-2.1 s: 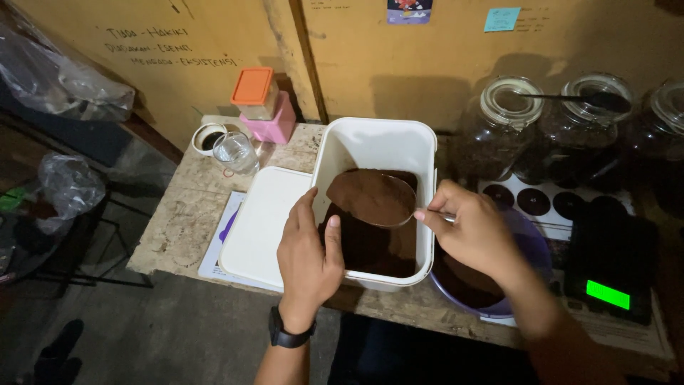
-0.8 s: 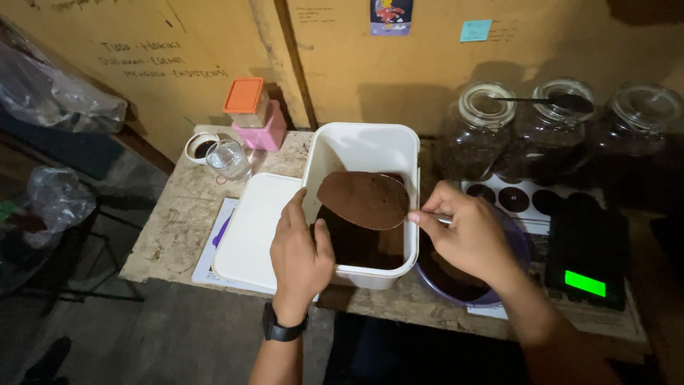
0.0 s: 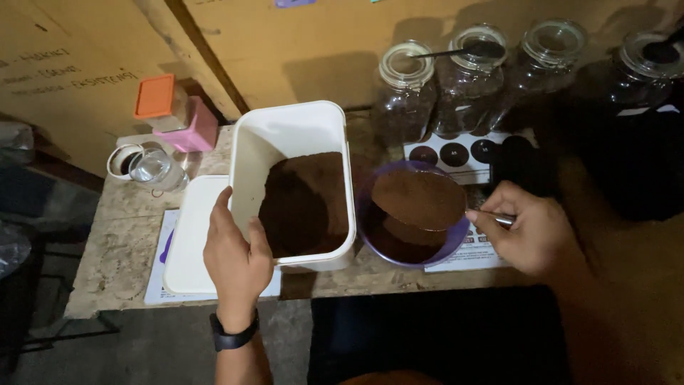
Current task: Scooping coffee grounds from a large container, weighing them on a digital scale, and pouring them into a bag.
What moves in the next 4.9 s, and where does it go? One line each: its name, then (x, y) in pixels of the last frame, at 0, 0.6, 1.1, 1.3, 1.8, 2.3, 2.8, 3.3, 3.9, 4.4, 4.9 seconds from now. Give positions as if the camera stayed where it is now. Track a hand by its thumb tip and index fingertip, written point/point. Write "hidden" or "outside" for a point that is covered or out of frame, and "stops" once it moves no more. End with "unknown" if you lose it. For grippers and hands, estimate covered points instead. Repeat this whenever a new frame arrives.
metal scoop: (421, 199) (424, 201) (432, 197) (433, 198) (449, 173) (311, 169) (289, 181) (283, 222) (273, 229) stops
large white plastic container: (292, 185) (293, 186) (293, 184) (293, 184) (289, 182) (283, 184) (282, 188) (287, 193) (283, 200) stops
white rectangular lid: (199, 234) (199, 234) (199, 234) (199, 234) (199, 234) (199, 234) (199, 234) (199, 234) (209, 240) (204, 238) (162, 231)
left hand: (249, 222)/(229, 190) (253, 221)/(228, 190) (252, 220)/(229, 190) (252, 221)/(229, 191) (252, 219)/(228, 189) (246, 217)/(223, 189) (249, 218)/(224, 188) (250, 220)/(222, 191) (174, 281)/(156, 293) (165, 277)/(157, 290) (128, 299)/(122, 302)
right hand: (470, 215)/(485, 221) (468, 217)/(475, 221) (489, 213)/(500, 229) (493, 219)/(507, 231) (514, 196)/(535, 188) (360, 176)/(356, 171) (299, 192)/(299, 195) (300, 246)/(294, 241) (306, 241)/(295, 242) (304, 241)/(301, 240) (307, 240)/(303, 240)

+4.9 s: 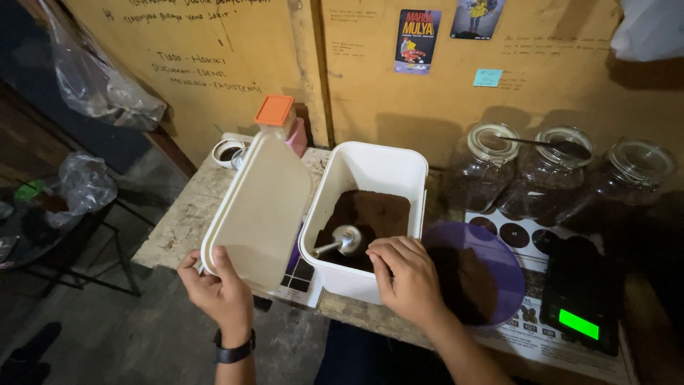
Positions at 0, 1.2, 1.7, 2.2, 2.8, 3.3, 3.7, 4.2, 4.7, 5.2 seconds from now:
large white plastic container: (366, 219) (363, 218) (362, 216) (367, 228) (379, 185) (374, 166) stops
white rectangular lid: (258, 210) (366, 204) (367, 203) (371, 206) (381, 159) (379, 140) stops
purple plastic bowl: (471, 275) (471, 275) (471, 275) (471, 275) (471, 275) (471, 275) (471, 275) (471, 275) (467, 264) (476, 242)
left hand: (217, 252)/(208, 254) (403, 276)/(411, 253) (412, 289)/(414, 258) (338, 225)/(312, 195) (337, 186)/(335, 155) (332, 170)/(333, 138) (330, 169)/(334, 142) (380, 224)/(379, 212) (440, 267)/(417, 235) (455, 248)/(429, 215)
right hand: (374, 255)/(369, 255) (419, 243)/(429, 215) (415, 240)/(425, 216) (411, 234)/(423, 207) (422, 181)/(431, 163) (415, 160)/(423, 145) (420, 181)/(425, 172) (566, 302)/(565, 290) (502, 307)/(521, 283) (506, 275)/(532, 257)

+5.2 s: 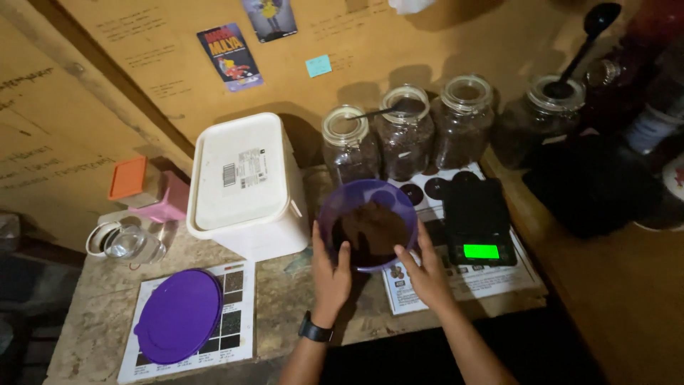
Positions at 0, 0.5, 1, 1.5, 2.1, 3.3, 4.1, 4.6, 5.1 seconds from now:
black pouch bag: hidden hidden (596, 176) (609, 173) (524, 205) (363, 184) (363, 179) (371, 182) (379, 209)
left hand: (345, 243)/(314, 221) (335, 283)/(322, 262) (414, 278)/(404, 260) (465, 267)/(464, 250) (455, 215)/(455, 195) (348, 186)/(352, 186) (357, 179)/(359, 184) (368, 188)/(360, 199) (376, 236)/(395, 171)
right hand: (398, 246)/(417, 216) (587, 208)/(586, 199) (605, 188)/(607, 180) (680, 173)/(679, 152) (604, 213)/(590, 208) (347, 219)/(377, 153) (376, 203)/(390, 182) (396, 208)/(407, 223) (400, 218)/(414, 232)

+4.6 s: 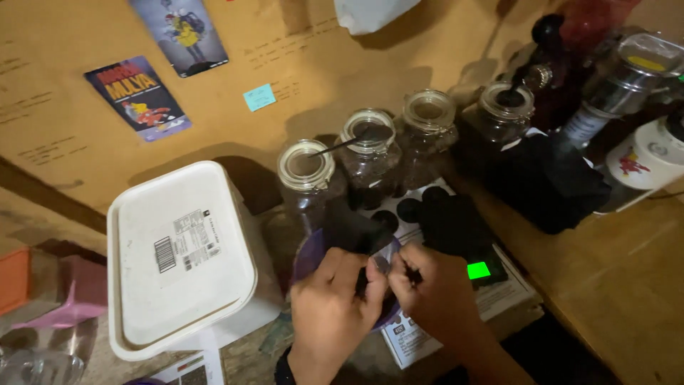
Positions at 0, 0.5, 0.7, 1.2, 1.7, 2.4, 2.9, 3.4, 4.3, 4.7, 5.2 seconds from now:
black pouch bag: (363, 244) (382, 278) (379, 266) (376, 261) (366, 284) (370, 269) (373, 252) (371, 250) (366, 257) (369, 258) (371, 259)
left hand: (370, 262)/(361, 276) (392, 319)/(401, 234) (401, 299)/(384, 222) (395, 282)/(377, 219) (344, 280)/(365, 281) (402, 274)/(364, 283) (396, 280)/(378, 286) (393, 278)/(380, 286) (390, 272)/(371, 291) (396, 278)/(374, 294) (397, 277)/(378, 294)
right hand: (395, 265)/(412, 281) (405, 279)/(426, 293) (394, 287)/(406, 282) (394, 280)/(402, 279) (395, 290)/(400, 276) (400, 291)/(397, 277) (390, 300)/(386, 280) (390, 300)/(385, 281) (387, 290)/(384, 279) (388, 288)/(384, 285) (392, 290)/(391, 281)

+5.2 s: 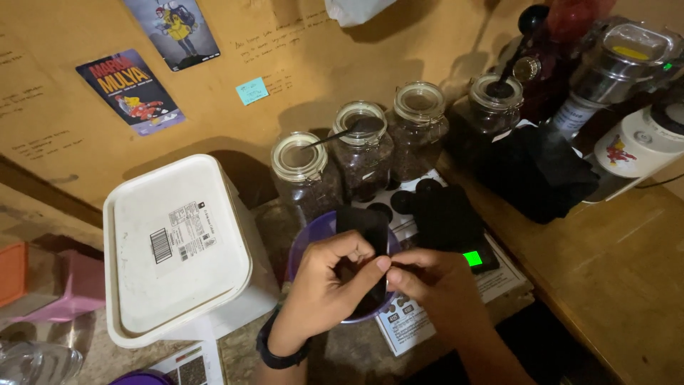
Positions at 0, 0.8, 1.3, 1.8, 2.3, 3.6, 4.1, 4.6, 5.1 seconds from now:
black pouch bag: (363, 244) (374, 253) (372, 258) (371, 255) (369, 258) (363, 257) (306, 232) (318, 244) (337, 233)
left hand: (387, 258)/(369, 276) (368, 262)/(356, 283) (385, 289)/(381, 215) (387, 276)/(375, 217) (379, 259)/(384, 222) (364, 264)/(380, 228) (326, 260)/(354, 214) (356, 265)/(369, 215) (368, 260)/(231, 182)
right hand: (384, 275)/(383, 266) (397, 258)/(415, 273) (395, 267)/(412, 278) (399, 256)/(406, 259) (393, 287)/(371, 287) (356, 299)/(363, 281) (385, 271)/(366, 262) (365, 263)/(361, 272) (371, 261)/(382, 264)

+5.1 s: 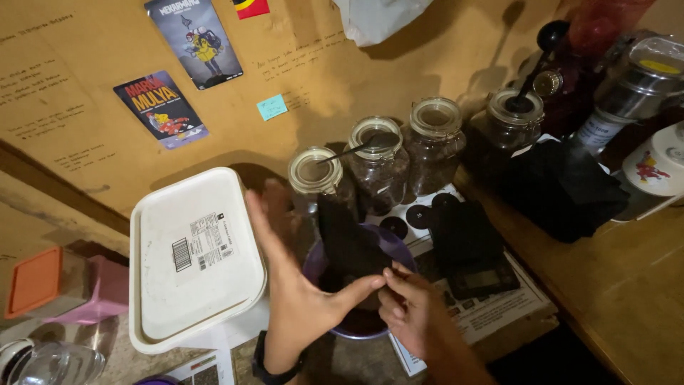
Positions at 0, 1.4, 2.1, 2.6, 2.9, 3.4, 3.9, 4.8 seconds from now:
black pouch bag: (351, 246) (337, 260) (336, 264) (338, 272) (333, 270) (343, 259) (329, 238) (305, 232)
left hand: (379, 274)/(248, 194) (368, 271)/(314, 203) (374, 285)/(320, 210) (367, 308)/(319, 273) (356, 295)/(315, 258) (389, 312)/(340, 205) (373, 268)/(336, 225) (341, 243)/(342, 233)
right hand: (384, 274)/(396, 278) (379, 285)/(371, 272) (370, 288)/(374, 283) (382, 291)/(369, 276) (373, 287)/(363, 280) (384, 300)/(372, 263) (365, 308)/(363, 314) (364, 293)/(353, 285)

